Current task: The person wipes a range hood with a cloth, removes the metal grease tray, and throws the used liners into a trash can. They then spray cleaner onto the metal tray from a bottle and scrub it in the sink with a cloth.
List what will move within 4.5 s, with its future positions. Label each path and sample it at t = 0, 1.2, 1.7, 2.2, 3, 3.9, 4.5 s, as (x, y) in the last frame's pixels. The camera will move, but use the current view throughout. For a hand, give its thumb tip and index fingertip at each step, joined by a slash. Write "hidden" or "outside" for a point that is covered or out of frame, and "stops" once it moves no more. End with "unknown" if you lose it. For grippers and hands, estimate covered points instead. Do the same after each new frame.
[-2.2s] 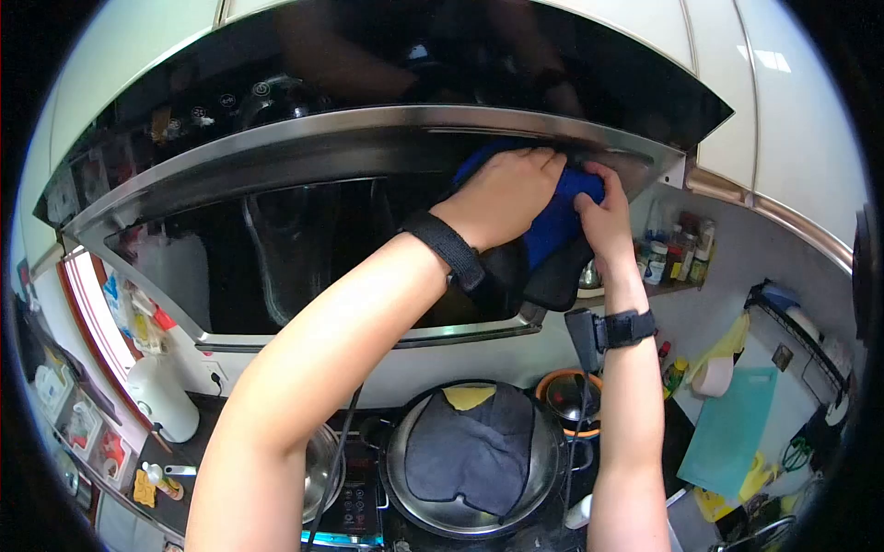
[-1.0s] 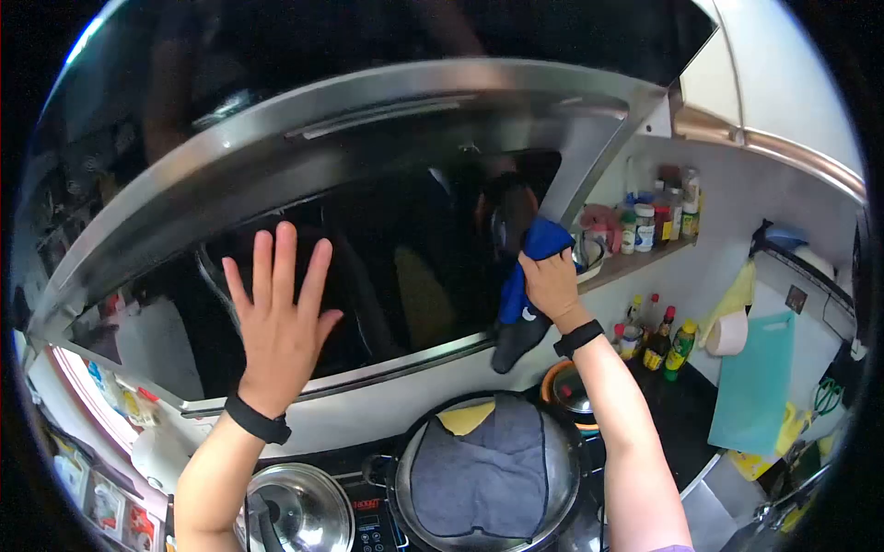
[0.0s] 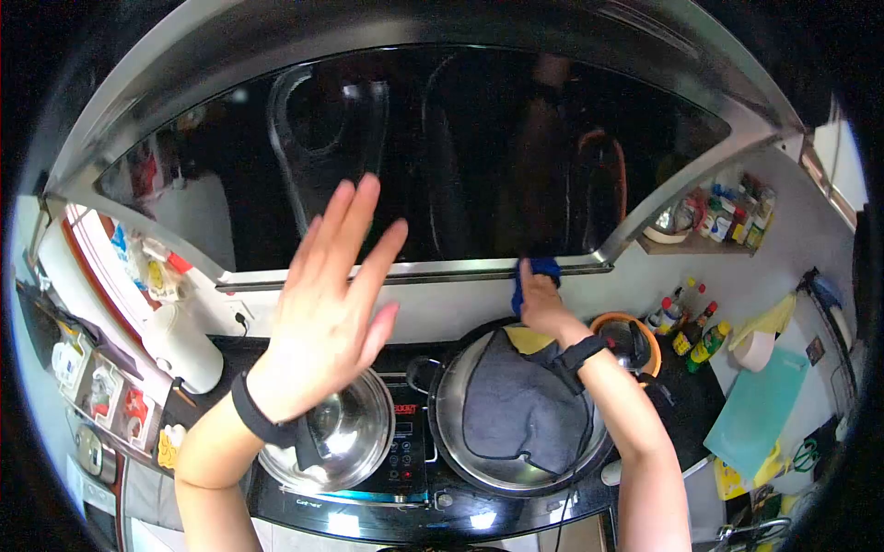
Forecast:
blue and grey cloth: (533, 279) (236, 299) (207, 285) (116, 220) (86, 160) (771, 159) (794, 64)
left hand: (375, 309)/(397, 228) (166, 446)/(153, 413) (135, 448)/(123, 417) (119, 462)/(102, 429) (127, 494)/(105, 459) (262, 532)/(243, 492) (342, 521)/(339, 472)
right hand: (526, 301)/(530, 258) (244, 296)/(224, 283) (207, 294)/(204, 277) (120, 230)/(108, 211) (95, 194)/(83, 168) (774, 170)/(806, 132) unknown

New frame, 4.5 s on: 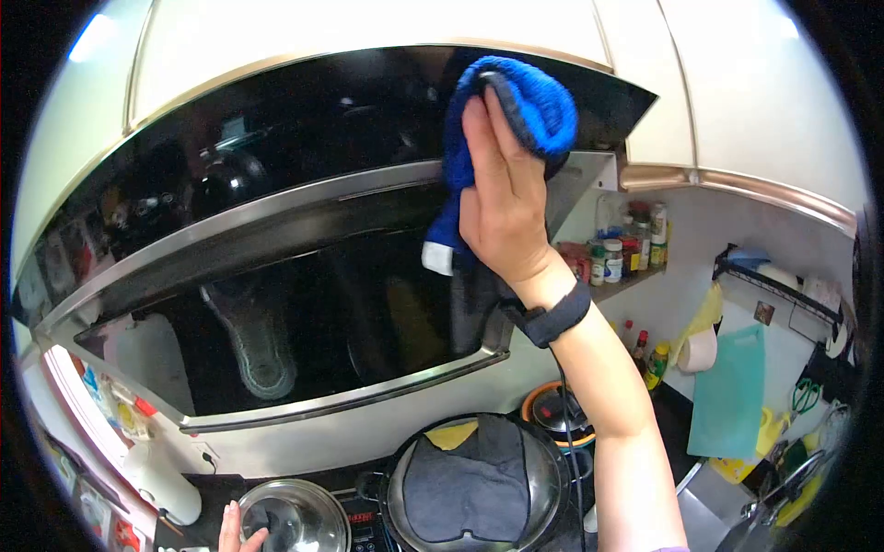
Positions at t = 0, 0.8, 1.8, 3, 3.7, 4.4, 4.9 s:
blue and grey cloth: (504, 131) (514, 299) (493, 362) (372, 383) (272, 366) (432, 306) (301, 285)
left hand: outside/(262, 532) outside/(267, 523) (305, 546)/(300, 511) outside/(198, 536) outside outside/(187, 550) outside
right hand: (494, 172)/(469, 102) (513, 310)/(507, 303) (493, 360)/(481, 348) (366, 382)/(392, 364) (238, 386)/(255, 384) (400, 320)/(417, 300) (291, 265)/(319, 232)

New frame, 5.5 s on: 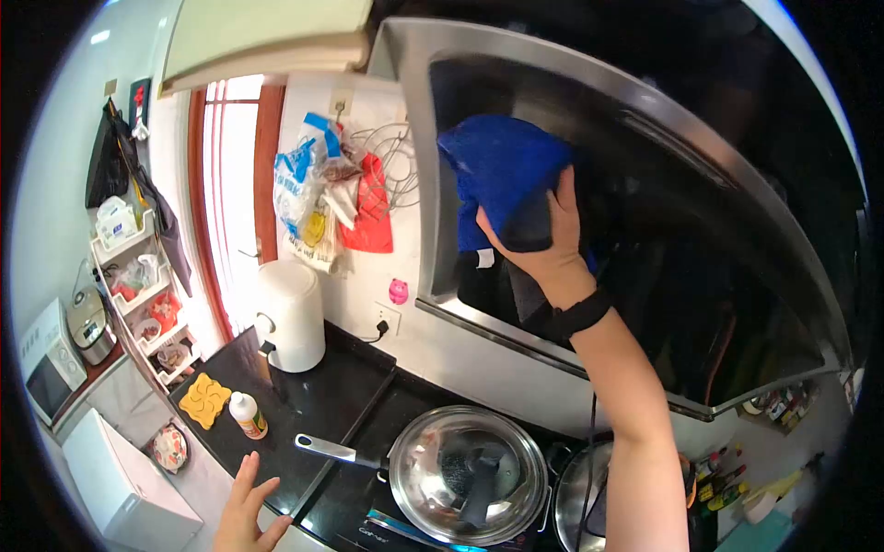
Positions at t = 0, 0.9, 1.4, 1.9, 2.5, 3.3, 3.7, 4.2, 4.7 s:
blue and grey cloth: (504, 179) (588, 364) (704, 416) (698, 452) (675, 431) stops
left hand: (283, 520)/(278, 480) (362, 544)/(362, 508) outside/(574, 523) (615, 428)/(609, 424) (589, 369)/(589, 368) (540, 350)/(525, 353) (404, 297)/(395, 306) (406, 285)/(419, 283) (406, 285)/(425, 276)
right hand: (489, 207)/(493, 174) (605, 377)/(595, 369) (713, 426)/(711, 428) (723, 426)/(713, 429) (700, 410)/(695, 411) (715, 418)/(706, 413) (724, 416)/(712, 410) (712, 416)/(705, 409) (716, 410)/(701, 408)

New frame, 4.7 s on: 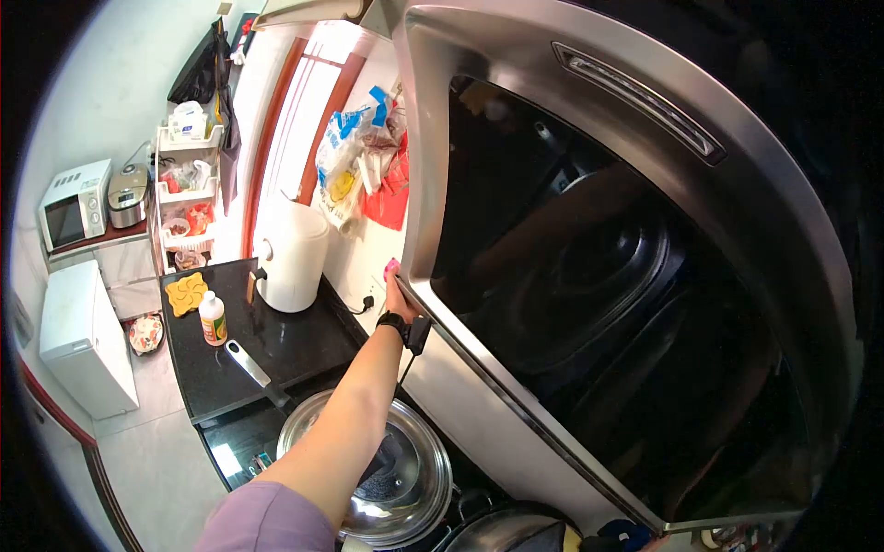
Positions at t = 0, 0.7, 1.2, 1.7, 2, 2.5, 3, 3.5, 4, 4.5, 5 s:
blue and grey cloth: (622, 534) (625, 536) (625, 539) (625, 548) (624, 550) (624, 551) outside outside outside hidden hidden
long metal grease tray: (511, 406) (509, 409) (503, 406) (503, 412) (481, 409) (482, 425) (475, 444) (458, 469) (489, 489) outside outside
left hand: (394, 259)/(418, 261) (406, 281)/(418, 271) (403, 275)/(416, 274) (397, 278)/(410, 280) (376, 280)/(387, 285) (356, 296)/(371, 297) (331, 294)/(351, 297) (304, 300)/(325, 295) (282, 279)/(295, 274) (325, 356)/(356, 353) (306, 541)/(336, 526)
right hand: (669, 526)/(655, 518) (664, 516)/(650, 511) (665, 522)/(651, 518) (665, 529)/(647, 527) (665, 530)/(652, 527) (664, 532)/(657, 534) (659, 547)/outside outside outside unknown

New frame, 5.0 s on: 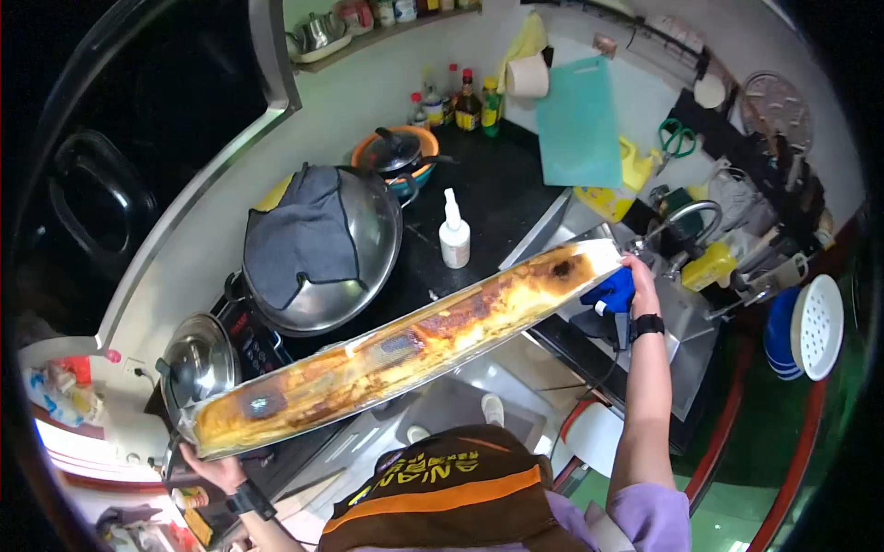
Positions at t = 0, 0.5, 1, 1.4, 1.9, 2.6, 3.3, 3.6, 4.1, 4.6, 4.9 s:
blue and grey cloth: (608, 294) (573, 260) (560, 237) (549, 238) (547, 170) (463, 164) stops
long metal grease tray: (414, 348) (431, 325) (433, 298) (427, 312) (428, 315) (429, 302) (433, 316) (432, 313) (426, 312) (425, 305) (413, 305)
grease-stained tray liner: (412, 348) (412, 348) (412, 348) (412, 348) (412, 348) (412, 348) (406, 282) (408, 301) (402, 323) stops
left hand: (181, 440)/(189, 418) (270, 442)/(280, 420) (293, 423)/(299, 408) (310, 436)/(314, 423) (318, 429)/(324, 413) (306, 435)/(322, 420) (301, 422)/(316, 408) (302, 421)/(316, 407) (303, 418)/(316, 405) (307, 411)/(317, 403) (309, 408)/(323, 405)
right hand: (623, 257)/(619, 248) (578, 224)/(575, 215) (560, 202)/(560, 194) (543, 205)/(548, 200) (515, 115)/(517, 118) (526, 192)/(521, 187) (504, 208)/(504, 200) (466, 246)/(473, 242) (421, 282)/(430, 274) (445, 310)/(456, 292) (487, 425)/(485, 424)

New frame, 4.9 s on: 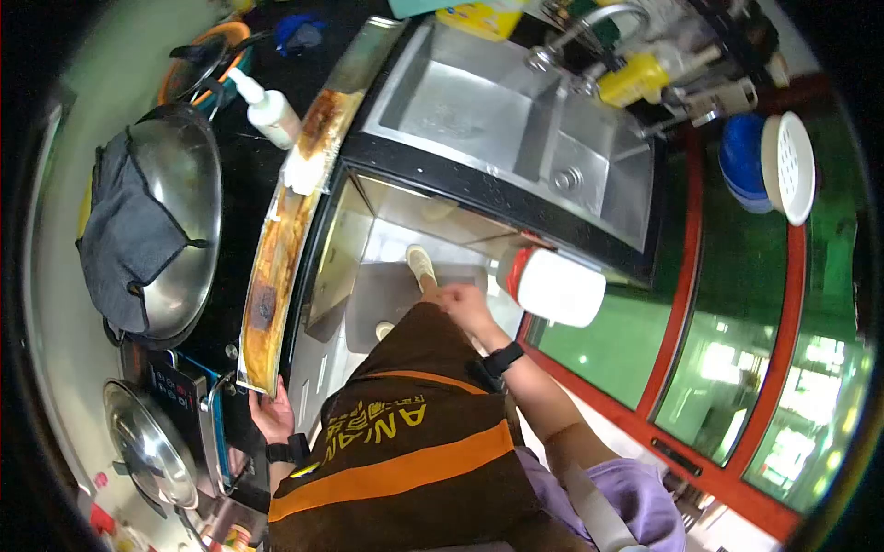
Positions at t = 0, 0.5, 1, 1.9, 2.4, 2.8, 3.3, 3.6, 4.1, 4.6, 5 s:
long metal grease tray: (294, 200) (292, 199) (293, 194) (260, 274) (255, 342) (254, 306) (252, 285) (255, 281) (264, 265) (273, 244) (268, 250)
grease-stained tray liner: (286, 228) (286, 228) (286, 228) (286, 228) (286, 228) (286, 233) (292, 235) (294, 237) (309, 221) (325, 201) (306, 219)
white trash can lid: (559, 287) (559, 287) (582, 281) hidden hidden hidden hidden hidden hidden hidden hidden
left hand: (250, 386)/(262, 372) (251, 380)/(265, 370) (251, 380)/(262, 368) (244, 402)/(251, 377) (246, 404)/(259, 382) (266, 389)/(260, 377) (269, 401)/(263, 390) stops
right hand: (444, 294)/(441, 293) (549, 316)/(547, 315) (603, 292)/(597, 294) (441, 290)/(449, 292) (257, 388)/(252, 383) (239, 387)/(235, 388) (248, 379)/(242, 376) (258, 383)/(259, 377) (250, 279)/(247, 280) (279, 225)/(272, 229) (261, 348)/(259, 332)

